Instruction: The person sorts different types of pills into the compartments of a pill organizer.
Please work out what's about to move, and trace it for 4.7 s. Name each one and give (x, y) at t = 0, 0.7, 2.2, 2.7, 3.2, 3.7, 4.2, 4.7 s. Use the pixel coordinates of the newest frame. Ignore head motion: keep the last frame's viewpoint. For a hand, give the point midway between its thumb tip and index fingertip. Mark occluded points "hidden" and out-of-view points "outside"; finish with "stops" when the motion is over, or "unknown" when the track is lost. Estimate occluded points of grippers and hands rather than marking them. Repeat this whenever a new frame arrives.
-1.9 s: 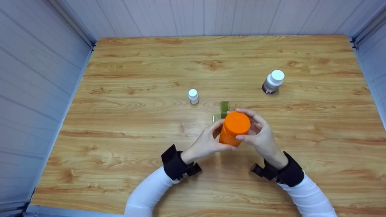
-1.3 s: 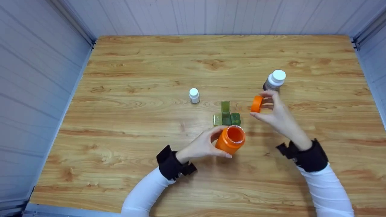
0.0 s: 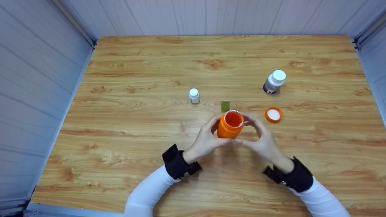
orange pill bottle: (230, 126) (247, 120) (239, 111) (239, 109) (239, 109) (240, 110) (245, 108) (238, 121)
green pill organizer: (226, 108) (226, 108) (222, 122) (224, 122) stops
left hand: (229, 126) (227, 124) (216, 121) (216, 121) (216, 122) (216, 122) (224, 113) (235, 121)
right hand: (237, 125) (244, 120) (234, 106) (232, 107) (232, 108) (235, 107) (242, 108) (235, 120)

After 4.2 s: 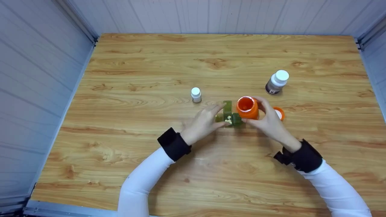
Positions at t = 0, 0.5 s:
orange pill bottle: (247, 108) (240, 121)
left hand: (226, 113) (237, 121)
right hand: (244, 108) (238, 120)

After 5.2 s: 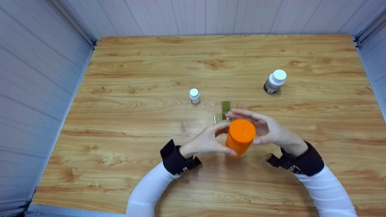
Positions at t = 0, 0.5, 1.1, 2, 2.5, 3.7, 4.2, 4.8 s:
orange pill bottle: (238, 145) (232, 127) (237, 145) (235, 129) (231, 125) (239, 82) stops
orange bottle cap: (242, 131) (239, 119) (242, 133) (242, 121) (238, 118) (242, 72) stops
left hand: (236, 138) (233, 126) (235, 139) (236, 125) (232, 121) (215, 121) stops
right hand: (239, 124) (236, 119) (239, 127) (236, 120) (232, 118) (240, 74) (231, 107) (228, 119)

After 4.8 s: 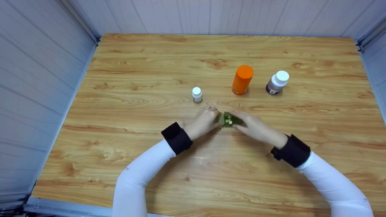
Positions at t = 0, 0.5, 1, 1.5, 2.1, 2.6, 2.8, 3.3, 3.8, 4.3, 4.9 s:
green pill organizer: (229, 119) (229, 118) (228, 119) (228, 118) (228, 118) (229, 118) (230, 118) (232, 118) (231, 109) stops
small white pill bottle: (197, 96) (197, 96) (197, 96) (197, 96) (197, 96) (197, 96) (197, 96) (197, 96) (212, 107) (229, 121) (238, 131)
small white bottle cap: (197, 90) (197, 90) (197, 90) (197, 90) (197, 90) (197, 90) (197, 90) (197, 91) (214, 102) (232, 115) (242, 123)
left hand: (218, 121) (219, 121) (219, 120) (216, 120) (220, 103) (215, 98) (203, 103) (196, 95) (212, 107) (229, 120) (237, 132)
right hand: (230, 118) (229, 131) (226, 118) (224, 120) (224, 118) (224, 118) (224, 118) (231, 115) (233, 109) (227, 115) (235, 124)

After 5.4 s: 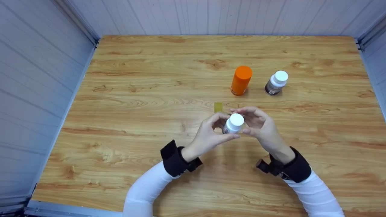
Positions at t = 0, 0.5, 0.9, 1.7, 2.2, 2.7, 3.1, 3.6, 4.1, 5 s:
green pill organizer: (219, 109) (219, 109) (219, 109) (219, 109) (219, 109) (219, 109) (219, 109) (219, 109) (219, 109) (221, 125)
small white pill bottle: (232, 127) (236, 131) (239, 142) (238, 132) (231, 131) (224, 131) (224, 127) (230, 125) (233, 117) (227, 115)
small white bottle cap: (237, 119) (241, 124) (241, 130) (242, 122) (255, 108) (269, 110) stops
left hand: (234, 128) (236, 132) (237, 139) (238, 132) (232, 132) (226, 132) (226, 127) (229, 125) (213, 122) (216, 121)
right hand: (237, 119) (235, 124) (237, 126) (239, 122) (251, 107) (267, 110) (249, 108) (226, 123) (229, 116) (225, 114)

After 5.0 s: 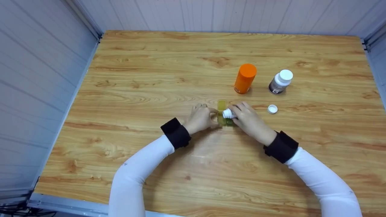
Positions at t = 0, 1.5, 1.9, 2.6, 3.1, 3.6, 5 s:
right hand: (228, 112) (223, 110) (223, 110) (222, 111) (221, 113) (223, 111) (259, 104)

